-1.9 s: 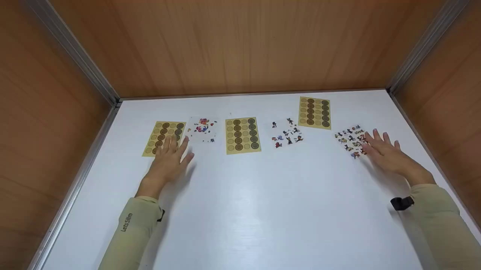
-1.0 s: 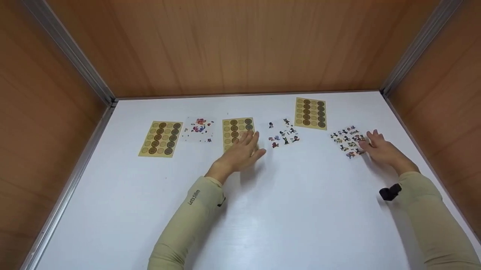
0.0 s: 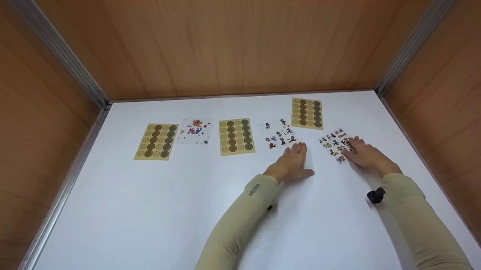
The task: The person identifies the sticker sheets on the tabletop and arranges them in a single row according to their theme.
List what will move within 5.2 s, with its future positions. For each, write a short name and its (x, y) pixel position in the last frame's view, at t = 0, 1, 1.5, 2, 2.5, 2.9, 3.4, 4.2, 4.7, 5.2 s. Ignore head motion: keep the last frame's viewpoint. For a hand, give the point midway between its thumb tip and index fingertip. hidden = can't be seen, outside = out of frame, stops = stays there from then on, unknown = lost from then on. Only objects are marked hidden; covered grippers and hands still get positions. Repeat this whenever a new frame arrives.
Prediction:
clear sticker sheet densely filled with cartoon characters: (337, 145) (328, 146) (328, 147) (328, 148) (329, 146) (324, 147) (324, 146) (324, 148) (318, 148) (273, 147)
left hand: (306, 157) (319, 152) (317, 152) unknown
right hand: (342, 145) (334, 149) (332, 149) (332, 149) (335, 143) (327, 148) (331, 140) (332, 141) (325, 139) (280, 137)

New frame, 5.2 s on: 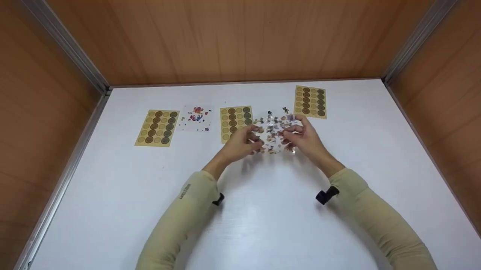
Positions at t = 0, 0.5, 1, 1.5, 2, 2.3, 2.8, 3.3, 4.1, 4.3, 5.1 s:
clear sticker sheet densely filled with cartoon characters: (274, 135) (199, 148) (167, 153) (166, 156) (167, 156) (167, 157) (166, 157) (169, 157) (180, 150) stops
left hand: (259, 137) (186, 150) (157, 155) (157, 157) (157, 157) (158, 157) (157, 156) (157, 157) (158, 139) (170, 131) (186, 118)
right hand: (282, 125) (207, 143) (177, 148) (175, 153) (174, 154) (174, 154) (175, 153) (174, 153) (177, 135) (191, 126) (201, 121)

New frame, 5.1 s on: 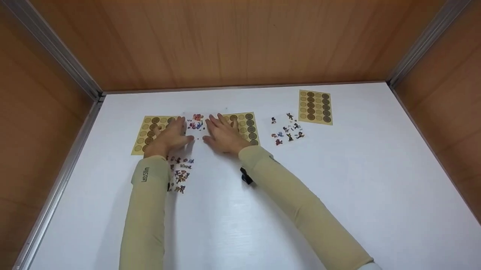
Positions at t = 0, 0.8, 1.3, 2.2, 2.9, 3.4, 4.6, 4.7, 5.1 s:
clear sticker sheet with pink and blue cartoons: (195, 126) (198, 131) (198, 132) (198, 130) (199, 131) (203, 130) (217, 141) (220, 146) (223, 162)
left hand: (185, 127) (191, 130) (192, 134) (192, 135) (192, 135) (196, 136) (208, 141) (209, 145) (209, 158)

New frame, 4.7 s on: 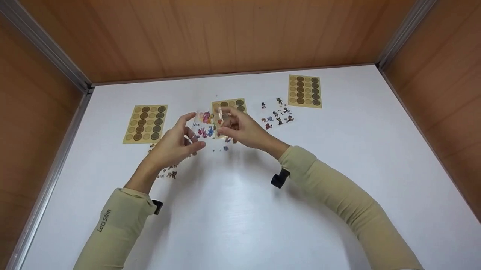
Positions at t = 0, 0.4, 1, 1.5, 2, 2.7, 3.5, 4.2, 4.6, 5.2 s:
clear sticker sheet with pink and blue cartoons: (208, 130) (213, 146) (209, 156) (207, 158) (208, 159) (207, 159) stops
left hand: (197, 129) (199, 142) (191, 151) (190, 154) (189, 154) (189, 153) (190, 154) (190, 153) (195, 148) (245, 132)
right hand: (212, 120) (218, 137) (214, 148) (211, 153) (211, 153) (211, 155) (210, 156) (212, 150) (213, 147) (266, 105)

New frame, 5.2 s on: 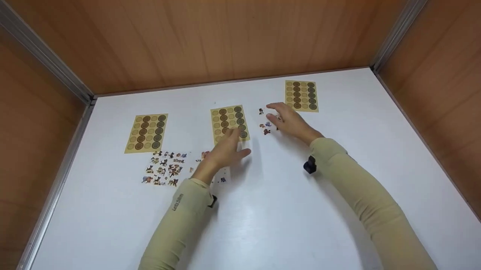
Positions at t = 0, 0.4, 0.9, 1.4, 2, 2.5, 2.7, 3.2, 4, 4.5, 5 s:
clear sticker sheet with scattered dark cartoon characters: (270, 122) (270, 122) (272, 124) (273, 125) (274, 126) (275, 126) (275, 126) (275, 125) (277, 127) (279, 130) (280, 131)
left hand: (243, 138) (258, 134) (264, 132) (264, 130) (264, 129) (265, 129) (265, 129) (266, 129) (268, 130) (270, 132) (270, 133)
right hand: (263, 111) (282, 115) (281, 120) (280, 123) (279, 125) (279, 125) (279, 125) (280, 125) (279, 124) (282, 119) (281, 120)

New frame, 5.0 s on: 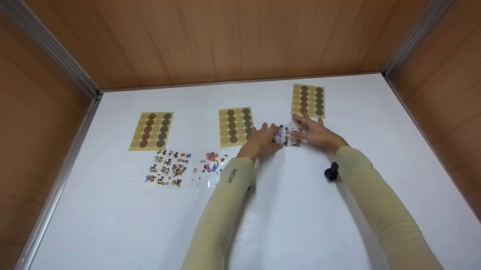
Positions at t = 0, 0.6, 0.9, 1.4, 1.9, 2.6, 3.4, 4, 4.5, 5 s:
clear sticker sheet with scattered dark cartoon characters: (287, 135) (287, 135) (288, 137) (287, 136) (275, 150) (249, 166) stops
left hand: (277, 136) (278, 136) (279, 138) (275, 128) (253, 137) (233, 153) (233, 157) (233, 156) (232, 156) (229, 147)
right hand: (288, 123) (288, 126) (287, 129) (284, 120) (267, 131) (253, 151) (252, 159) (252, 160) unknown

